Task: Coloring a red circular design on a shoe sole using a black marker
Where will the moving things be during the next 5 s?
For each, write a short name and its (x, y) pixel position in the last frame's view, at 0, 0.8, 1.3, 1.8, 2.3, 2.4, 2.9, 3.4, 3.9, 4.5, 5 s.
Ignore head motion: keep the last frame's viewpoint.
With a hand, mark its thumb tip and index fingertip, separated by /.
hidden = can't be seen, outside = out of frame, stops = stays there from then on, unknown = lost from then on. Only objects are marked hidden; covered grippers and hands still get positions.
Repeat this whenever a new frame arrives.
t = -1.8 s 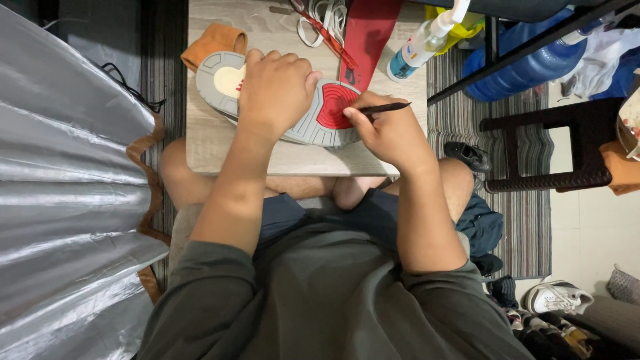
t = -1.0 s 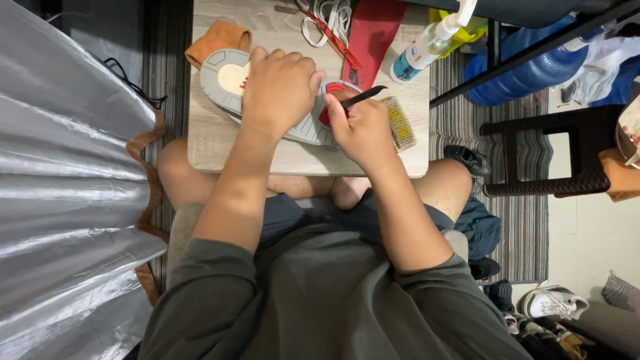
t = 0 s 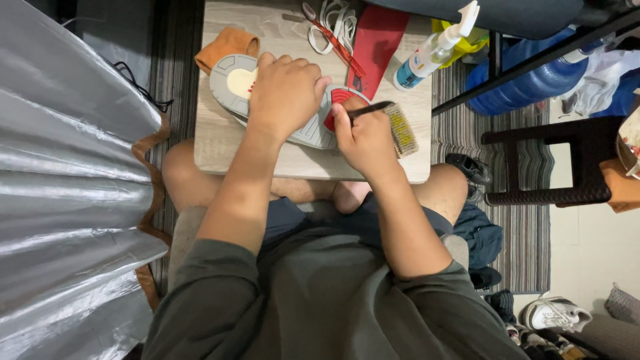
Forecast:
thin black marker-like tool: (364, 110) (370, 119) (388, 104) (389, 92) (385, 88) (385, 86) (387, 92) (393, 98) (382, 82) (366, 88) (369, 93)
left hand: (328, 78)/(312, 84) (327, 79)/(313, 83) (328, 79)/(312, 83) (328, 78)/(313, 84) (335, 78)/(337, 66) (356, 89)/(360, 69) (381, 106)/(384, 93) (359, 78)/(354, 56) (323, 79)/(312, 87) stops
right hand: (338, 107)/(343, 119) (344, 114)/(343, 123) (355, 112)/(354, 114) (360, 103)/(362, 99) (358, 99)/(361, 100) (358, 99)/(361, 97) (368, 102)/(374, 92) (371, 102)/(374, 100) (363, 90)/(359, 89) (350, 94)/(345, 93) (339, 87)/(343, 104)

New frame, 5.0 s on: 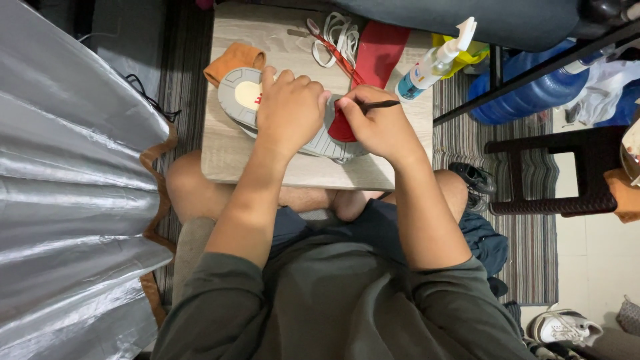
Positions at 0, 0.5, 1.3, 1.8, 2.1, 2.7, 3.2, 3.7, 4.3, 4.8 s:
thin black marker-like tool: (371, 105) (371, 94) (374, 92) (376, 88) (370, 86) (376, 93) (384, 91) (390, 121) (379, 128) (363, 122)
right hand: (342, 99)/(347, 115) (344, 94)/(350, 100) (344, 95)/(346, 97) (353, 91)/(357, 99) (345, 93)/(346, 102) (349, 97)/(349, 105) (356, 94)/(352, 105) (363, 111)/(367, 129) (343, 131)/(355, 136) (328, 125)/(346, 139)

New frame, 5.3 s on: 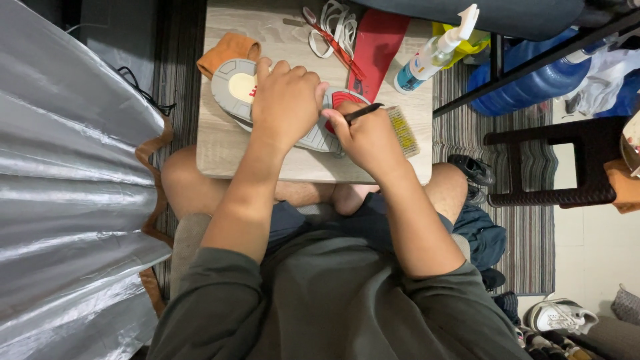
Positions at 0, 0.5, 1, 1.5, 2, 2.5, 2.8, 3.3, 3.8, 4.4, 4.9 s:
thin black marker-like tool: (357, 113) (347, 109) (347, 116) (368, 118) (409, 100) (393, 122) (382, 120) (373, 115) (367, 113) (362, 107) (353, 107)
right hand: (326, 111)/(343, 129) (323, 105)/(337, 119) (324, 108)/(337, 121) (343, 114)/(345, 121) (380, 101)/(388, 100) (370, 123)/(378, 123) (364, 116)/(363, 119) (355, 112)/(354, 115) (349, 112)/(350, 116) (343, 109)/(346, 109) (339, 111)/(339, 112)

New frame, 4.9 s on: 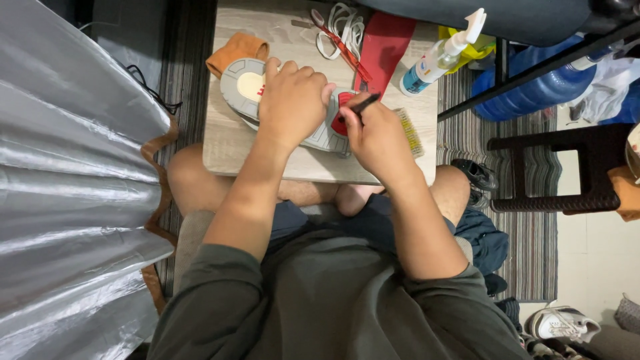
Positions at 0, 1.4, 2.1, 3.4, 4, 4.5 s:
thin black marker-like tool: (360, 107) (384, 110) (377, 118) (377, 134) (376, 112) (364, 104)
right hand: (346, 110)/(346, 111) (363, 111)/(360, 116) (358, 115)/(358, 119) (355, 124)/(358, 124) (351, 114)/(356, 116) (345, 107)/(349, 107)

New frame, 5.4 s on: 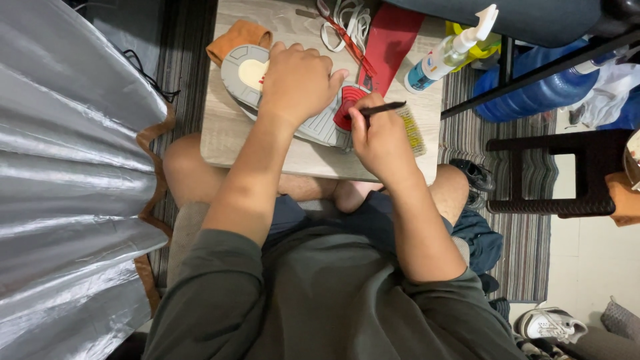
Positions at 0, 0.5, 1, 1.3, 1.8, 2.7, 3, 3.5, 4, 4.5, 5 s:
thin black marker-like tool: (376, 109) (387, 95) (406, 105) (397, 109) (383, 97) (374, 107) (376, 110) (383, 108) (384, 106) (398, 108) (383, 105)
right hand: (354, 110)/(356, 113) (363, 108)/(366, 107) (376, 111)/(378, 109) (371, 105)/(366, 112) (357, 96)/(358, 103) (351, 104)/(355, 111) (353, 107)/(356, 113) (360, 107)/(364, 111) (364, 106)/(370, 110) (369, 107)/(369, 112) (359, 109)/(361, 111)

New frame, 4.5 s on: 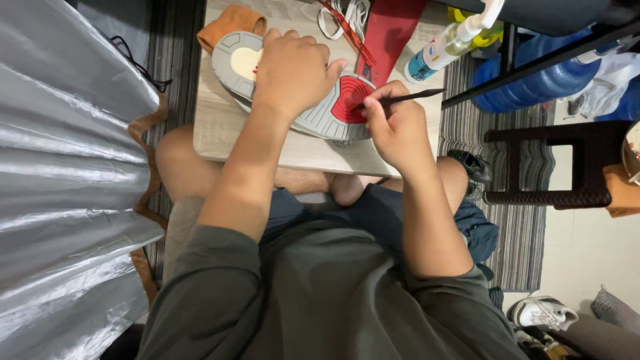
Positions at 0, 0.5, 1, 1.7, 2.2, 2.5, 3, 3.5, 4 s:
gray sneaker with red and cream sole: (296, 88) (295, 88) (297, 87) (296, 88) (298, 87) (298, 88) (298, 88) (298, 90) (294, 107)
thin black marker-like tool: (400, 99) (384, 96) (397, 90) (398, 85) (394, 76) (388, 71) (390, 74) (397, 81) (395, 98)
left hand: (343, 62)/(320, 62) (344, 61)/(320, 61) (346, 60)/(320, 62) (345, 61)/(320, 59) (344, 61)/(319, 61) (345, 61)/(320, 61) (344, 61)/(319, 63) (344, 62)/(319, 63) (332, 65)/(310, 72)
right hand: (369, 98)/(369, 103) (360, 100)/(361, 102) (369, 99)/(369, 99) (373, 95)/(365, 93) (370, 88)/(354, 89) (359, 86)/(349, 93) (357, 73)/(350, 85) (364, 79)/(369, 81) (376, 84)/(363, 93)

